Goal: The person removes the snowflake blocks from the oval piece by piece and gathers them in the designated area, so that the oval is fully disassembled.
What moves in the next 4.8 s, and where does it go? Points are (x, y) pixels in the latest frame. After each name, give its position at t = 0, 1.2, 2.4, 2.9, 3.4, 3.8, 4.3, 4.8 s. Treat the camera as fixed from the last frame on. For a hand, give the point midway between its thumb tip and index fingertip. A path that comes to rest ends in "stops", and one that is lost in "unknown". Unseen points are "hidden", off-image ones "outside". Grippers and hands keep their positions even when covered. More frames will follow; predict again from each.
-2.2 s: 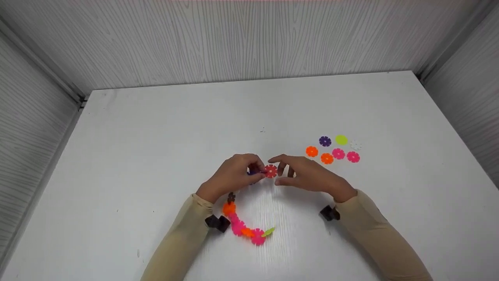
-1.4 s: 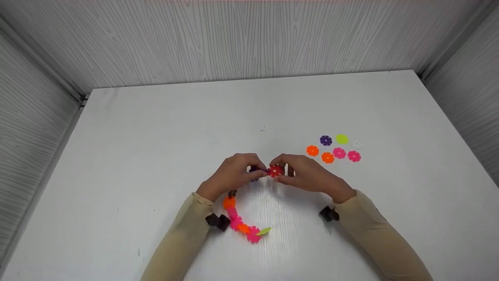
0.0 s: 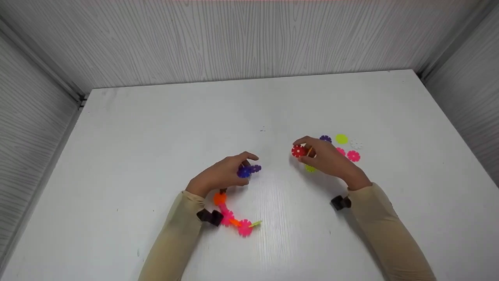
chain of interlocked snowflake blocks: (223, 208) (224, 207) (224, 208) (228, 207) (234, 207) (235, 207) (231, 203) (227, 198)
red snowflake block: (298, 151) (322, 158) (327, 170) stops
purple snowflake block: (256, 169) (257, 164) (258, 165) (263, 166) (271, 166) (274, 167) (289, 157) (309, 145)
blue snowflake block: (244, 172) (246, 168) (248, 169) (252, 169) (260, 169) (263, 170) (254, 163) (250, 161)
left hand: (250, 167) (251, 168) (250, 169) (252, 169) (260, 168) (263, 170) (254, 163) (250, 160)
right hand: (293, 150) (319, 153) (323, 165) (310, 152) (282, 159) (274, 168) (290, 157) (308, 142)

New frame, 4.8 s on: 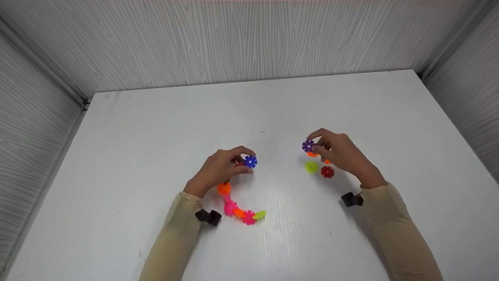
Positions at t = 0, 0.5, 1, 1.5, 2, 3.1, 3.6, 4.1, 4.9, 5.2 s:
chain of interlocked snowflake blocks: (227, 199) (226, 199) (227, 201) (227, 201) (227, 202) (227, 200) (232, 202) (235, 202) stops
purple snowflake block: (309, 146) (314, 153) (325, 160) (338, 164) (343, 169) stops
blue snowflake block: (250, 162) (251, 163) (251, 164) (252, 166) (252, 167) (258, 169) (264, 172) (269, 174) (271, 174) (272, 175)
red snowflake block: (239, 164) (241, 164) (242, 167) (242, 168) (242, 168) (248, 170) (254, 172) (258, 173) (260, 172) (262, 173)
white snowflake block: hidden hidden hidden hidden hidden (240, 168) (245, 172) (248, 171) (252, 171) (253, 171)
left hand: (250, 161) (249, 161) (248, 162) (248, 163) (248, 164) (251, 167) (255, 171) (260, 171) stops
right hand: (307, 142) (313, 147) (324, 154) (337, 157) (340, 163) (307, 153) (282, 162) (273, 169) (269, 173) (270, 174)

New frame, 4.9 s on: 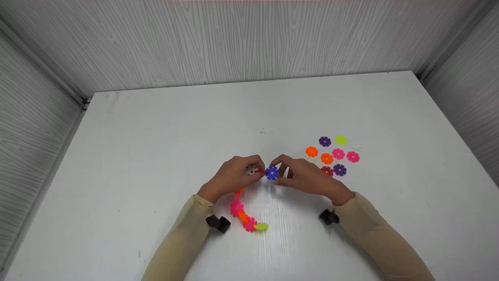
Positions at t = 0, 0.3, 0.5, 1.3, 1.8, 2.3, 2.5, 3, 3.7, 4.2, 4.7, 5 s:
blue snowflake block: (271, 173) (273, 175) (274, 174) (295, 150) (300, 147) (301, 148) (300, 148) (301, 154) (297, 154) stops
left hand: (260, 170) (262, 171) (261, 171) (256, 167) (252, 165) (255, 166) (255, 166) (257, 166) (258, 167) (255, 167) (257, 165) (259, 167)
right hand: (269, 172) (269, 174) (271, 173) (291, 148) (296, 144) (298, 144) (298, 144) (298, 150) (297, 148) (287, 150) (272, 164) (267, 168)

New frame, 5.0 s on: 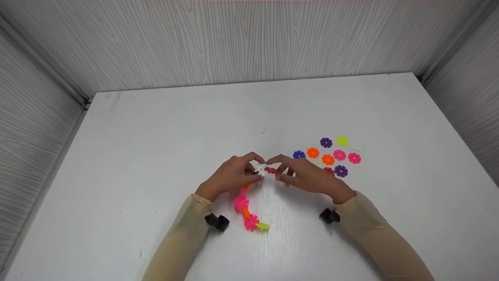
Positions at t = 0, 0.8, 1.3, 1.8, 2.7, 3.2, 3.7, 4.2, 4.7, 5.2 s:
chain of interlocked snowflake blocks: (242, 201) (240, 201) (242, 200) (231, 197) stops
red snowflake block: (271, 170) (275, 171) (278, 168) (297, 154) (301, 156) (302, 163) (303, 169) (299, 171) stops
left hand: (260, 168) (262, 169) (263, 167) (250, 164) (251, 168) (249, 167) (250, 169) stops
right hand: (268, 169) (270, 172) (274, 168) (294, 154) (298, 156) (300, 162) (300, 166) (297, 170) (297, 163) (290, 161)

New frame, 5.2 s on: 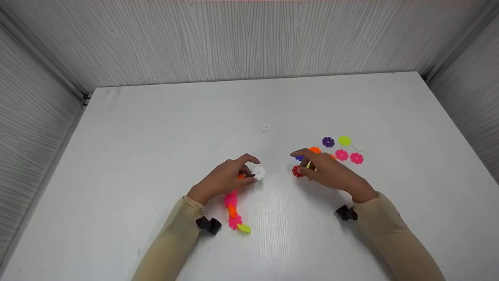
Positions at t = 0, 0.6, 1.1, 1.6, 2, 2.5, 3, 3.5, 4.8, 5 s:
white snowflake block: (259, 173) (266, 177) (270, 178) (273, 181) (273, 184) (277, 182) (298, 162) (302, 155) (307, 165) (308, 169)
brown snowflake block: (250, 176) (257, 177) (261, 178) (264, 181) (265, 182) (266, 182) (254, 169) (253, 174) stops
left hand: (254, 170) (259, 174) (258, 178) (262, 180) (263, 181) (265, 181) (253, 170) (252, 173) (246, 177) (247, 176)
right hand: (292, 161) (278, 168) (269, 175) (266, 179) (267, 182) (270, 182) (291, 162) (297, 154) (303, 161) (305, 165)

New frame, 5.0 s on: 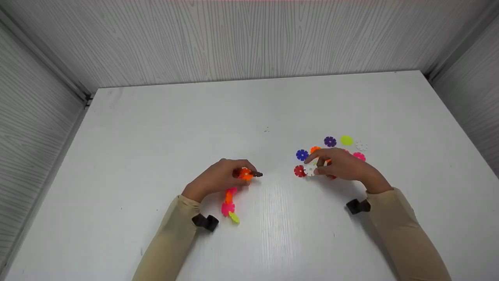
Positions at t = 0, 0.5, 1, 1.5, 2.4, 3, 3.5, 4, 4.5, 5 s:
chain of interlocked snowflake blocks: (231, 193) (231, 192) (231, 192) (235, 193) (247, 197) (250, 196) (224, 181) (226, 184) (230, 188) (232, 189)
white snowflake block: (310, 169) (314, 178) (314, 183) stops
brown snowflake block: (257, 174) (257, 173) (259, 174) (265, 177) (277, 178) (282, 176) (334, 148) (340, 154) (332, 172) (330, 183)
left hand: (249, 176) (246, 172) (248, 172) (253, 174) (265, 176) (267, 172) (241, 157) (241, 159) (246, 163) (250, 162)
right hand: (307, 165) (310, 174) (308, 176) (294, 166) (276, 179) (283, 176) (328, 153) (338, 151) (330, 168) (328, 179)

